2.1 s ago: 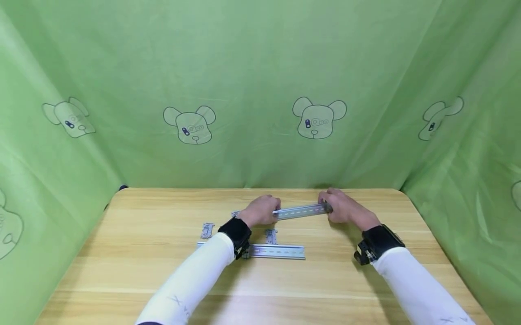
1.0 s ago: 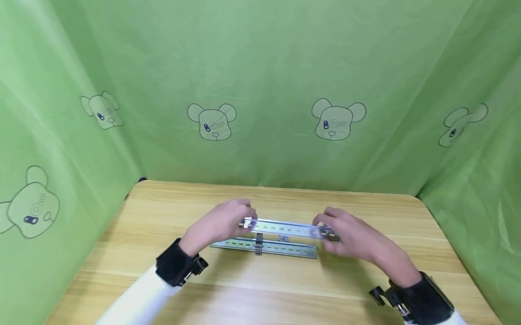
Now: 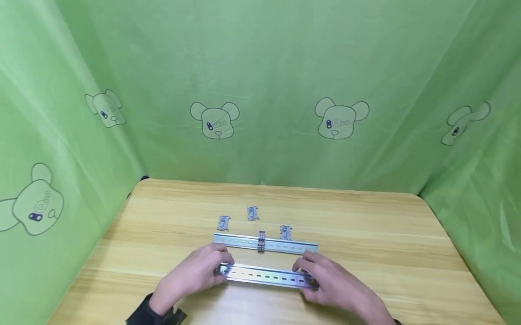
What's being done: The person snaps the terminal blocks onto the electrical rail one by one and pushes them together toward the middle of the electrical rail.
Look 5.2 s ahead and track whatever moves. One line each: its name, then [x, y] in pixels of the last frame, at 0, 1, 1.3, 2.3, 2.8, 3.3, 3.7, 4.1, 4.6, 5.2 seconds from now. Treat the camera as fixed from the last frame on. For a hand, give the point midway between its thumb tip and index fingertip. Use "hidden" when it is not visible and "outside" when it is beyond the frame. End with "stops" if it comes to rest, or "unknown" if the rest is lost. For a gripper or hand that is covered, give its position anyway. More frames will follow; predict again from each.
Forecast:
gray terminal block: [286, 232] [286, 232] [286, 232] [284, 227] [294, 231] [311, 243] [321, 260] [327, 275] [328, 279] [311, 277]
right hand: [310, 279] [306, 278] [302, 256] [295, 225] [303, 227] [320, 241] [329, 257] [338, 271] [338, 278] [322, 275]

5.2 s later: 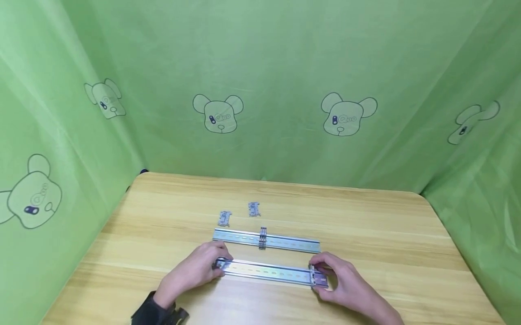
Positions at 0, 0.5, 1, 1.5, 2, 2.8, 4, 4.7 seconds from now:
gray terminal block: [313, 275] [293, 273] [274, 271] [261, 270] stops
right hand: [323, 274] [304, 272] [284, 269] [271, 267] [269, 267] [271, 246] [263, 210] [269, 207]

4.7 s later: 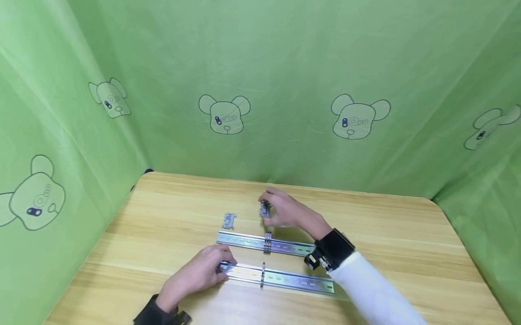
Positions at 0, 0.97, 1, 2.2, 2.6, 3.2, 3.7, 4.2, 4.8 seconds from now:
gray terminal block: [265, 209] [318, 256] [320, 258] [338, 286] [337, 286] [315, 283] [292, 279] [279, 277] [272, 277]
right hand: [274, 211] [327, 255] [329, 258] [350, 286] [348, 287] [326, 282] [304, 278] [290, 276] [283, 274]

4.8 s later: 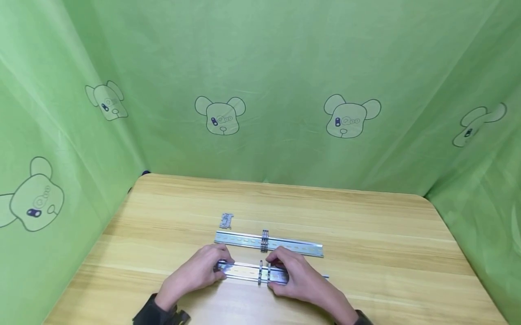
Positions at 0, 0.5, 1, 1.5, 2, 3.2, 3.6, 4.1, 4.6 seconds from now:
gray terminal block: [226, 220] [226, 220] [226, 220] [226, 220] [226, 220] [224, 218] [236, 209] [280, 238] [317, 274]
right hand: [280, 271] [277, 271] [276, 268] [265, 229] [236, 208] [240, 219] [247, 210] [290, 236] [327, 274]

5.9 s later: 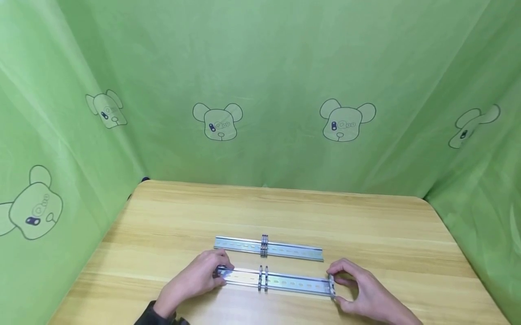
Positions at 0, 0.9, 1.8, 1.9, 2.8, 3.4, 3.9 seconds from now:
gray terminal block: [332, 286] [311, 283] [279, 279] [276, 279] [265, 278] stops
right hand: [343, 285] [324, 282] [290, 278] [288, 277] [277, 274] [271, 274] [271, 274]

